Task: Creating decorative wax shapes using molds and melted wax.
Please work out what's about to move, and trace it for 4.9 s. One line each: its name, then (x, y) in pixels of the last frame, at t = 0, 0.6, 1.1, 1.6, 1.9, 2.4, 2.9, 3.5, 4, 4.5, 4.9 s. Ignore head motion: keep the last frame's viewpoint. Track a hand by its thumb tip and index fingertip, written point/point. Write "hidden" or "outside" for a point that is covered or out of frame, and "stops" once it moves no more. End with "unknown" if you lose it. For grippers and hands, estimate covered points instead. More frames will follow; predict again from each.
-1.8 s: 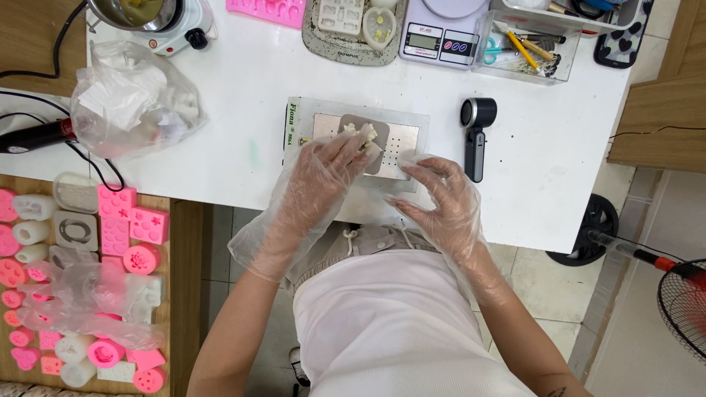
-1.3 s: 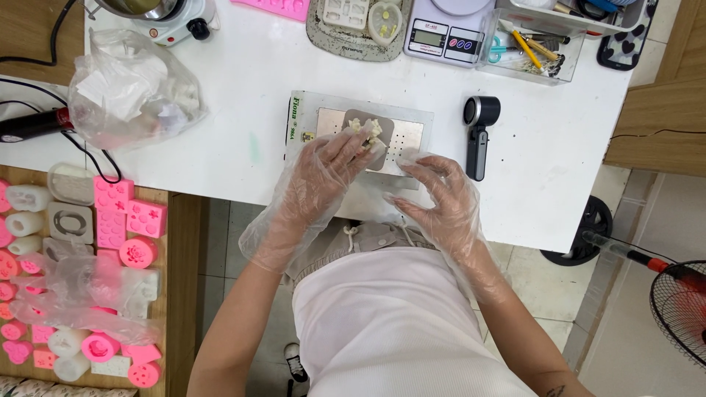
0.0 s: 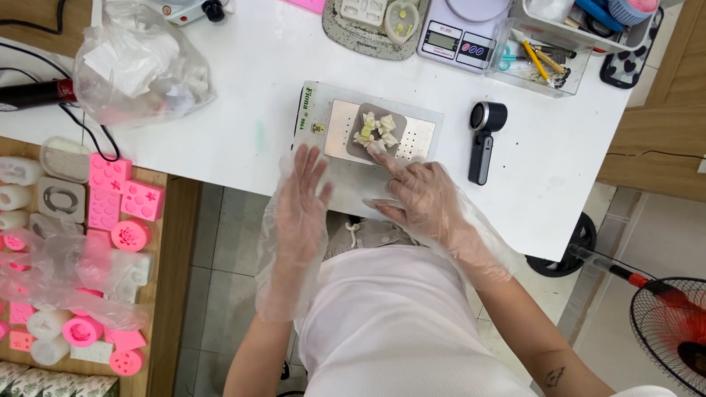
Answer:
left hand: (293, 171)/(304, 146) (273, 173)/(301, 147) (274, 173)/(307, 147) (276, 177)/(312, 149) (317, 194)/(352, 182) unknown
right hand: (374, 209)/(399, 200) (375, 202)/(402, 197) (375, 200)/(402, 197) (378, 200)/(403, 198) (379, 199)/(398, 196) (387, 196)/(402, 195) (401, 186)/(414, 186) (387, 176)/(401, 149) (388, 173)/(399, 153) (390, 184)/(394, 156) (392, 193)/(406, 182)

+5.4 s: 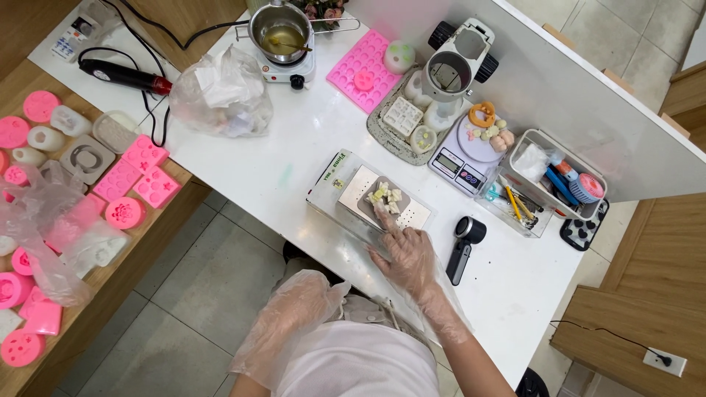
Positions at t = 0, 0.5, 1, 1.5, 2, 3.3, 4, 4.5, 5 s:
left hand: (345, 285)/(319, 306) (349, 285)/(325, 305) (347, 286)/(321, 304) (350, 281)/(323, 311) (352, 277)/(327, 294) (334, 276)/(313, 305) (340, 276)/(311, 302) (344, 279)/(311, 306) (345, 280)/(320, 299)
right hand: (371, 249)/(385, 242) (372, 249)/(384, 239) (371, 249)/(384, 240) (373, 250)/(384, 240) (375, 246)/(388, 240) (379, 237)/(389, 230) (380, 242)/(391, 237) (378, 241)/(391, 238) (387, 245)/(400, 239)

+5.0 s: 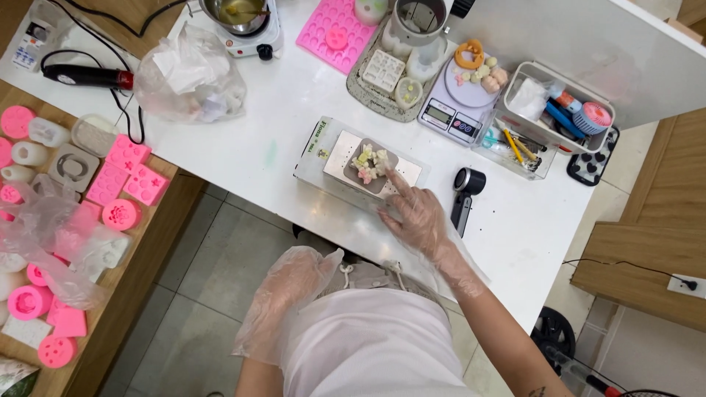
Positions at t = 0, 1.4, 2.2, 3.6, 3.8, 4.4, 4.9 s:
left hand: (339, 255)/(318, 276) (366, 186)/(357, 195) (368, 183)/(359, 193) (364, 182)/(357, 191) (363, 182)/(356, 193) (349, 176)/(349, 190) (318, 185)/(328, 207)
right hand: (381, 212)/(393, 205) (402, 173)/(418, 172) (400, 177)/(417, 173) (406, 180)/(420, 176) (408, 178)/(424, 173) (413, 179)/(433, 174) (415, 187)/(435, 177)

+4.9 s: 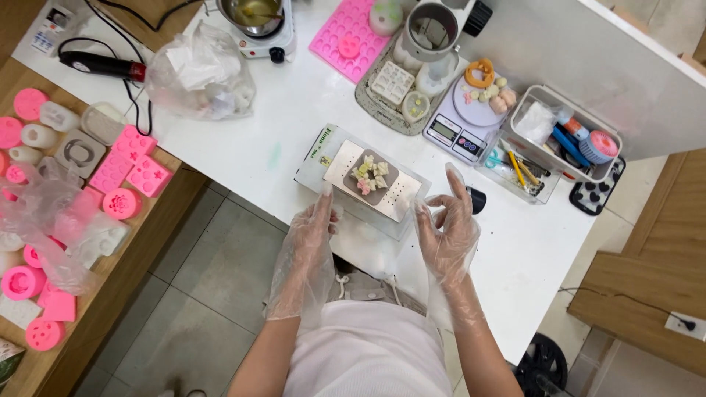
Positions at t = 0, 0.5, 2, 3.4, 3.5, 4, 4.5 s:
left hand: (327, 193)/(334, 215) (266, 228)/(298, 246) outside outside outside (91, 275)/(107, 239) outside
right hand: (419, 204)/(439, 197) (374, 226)/(389, 219) (47, 274)/outside outside (19, 252)/outside (175, 259)/(117, 264) outside

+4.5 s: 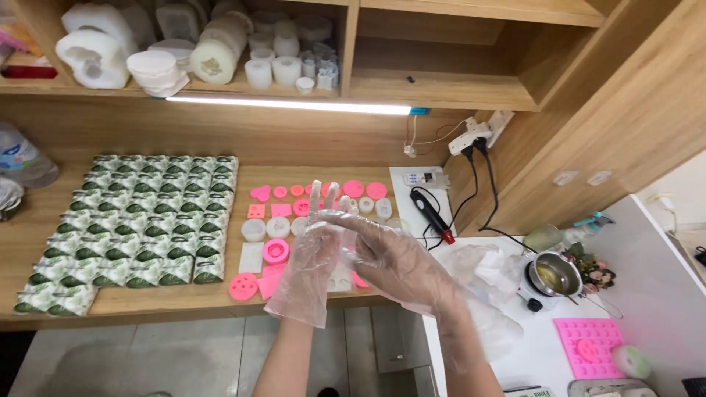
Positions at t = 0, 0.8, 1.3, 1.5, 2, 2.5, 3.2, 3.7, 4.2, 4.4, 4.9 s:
clear plastic bag of white tissues: (483, 276) (483, 276) (483, 276) (483, 276) (483, 276) (483, 276) (469, 250) (473, 243) (475, 241) (472, 250) (470, 256)
left hand: (345, 235)/(339, 197) (425, 283)/(426, 263) (418, 328)/(392, 310) (377, 311)/(383, 298) (403, 303)/(422, 285) (450, 293)/(453, 273) (456, 251)/(450, 246) (434, 260)/(431, 253) (435, 263)/(435, 253) (431, 258)/(437, 256) (437, 255)/(444, 250)
right hand: (354, 264)/(332, 208) (410, 340)/(400, 347) (386, 367)/(382, 394) (387, 380)/outside outside (467, 396)/outside (477, 272)/(494, 264) (449, 271)/(453, 265) (444, 266)/(452, 247) (444, 283)/(455, 256) (445, 282)/(466, 251)

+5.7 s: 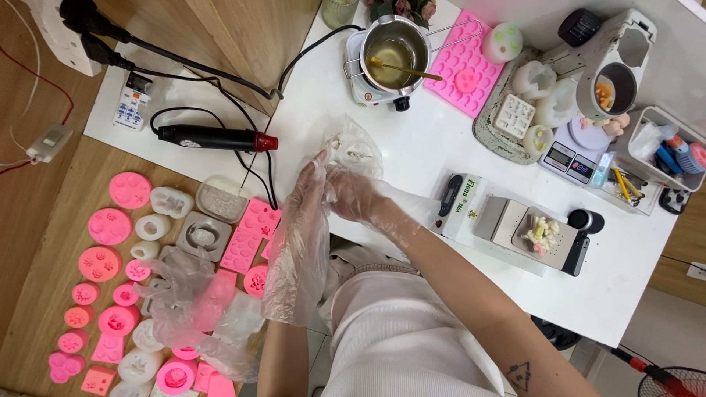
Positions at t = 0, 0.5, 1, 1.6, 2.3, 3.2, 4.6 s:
clear plastic bag of white tissues: (351, 160) (354, 174) (352, 168) (346, 181) (432, 347) (423, 361) (428, 327)
left hand: (319, 173)/(325, 156) (305, 189)/(325, 174) (299, 181)/(316, 168) (348, 207)/(336, 184) (437, 391)/(418, 364) (396, 386)/(393, 381) (482, 372)/(479, 369)
right hand: (325, 198)/(321, 187) (336, 207)/(341, 192) (349, 184)/(340, 182) (347, 210)/(340, 191) (453, 316)/(453, 289) (453, 354)/(449, 345) (428, 285)/(421, 276)

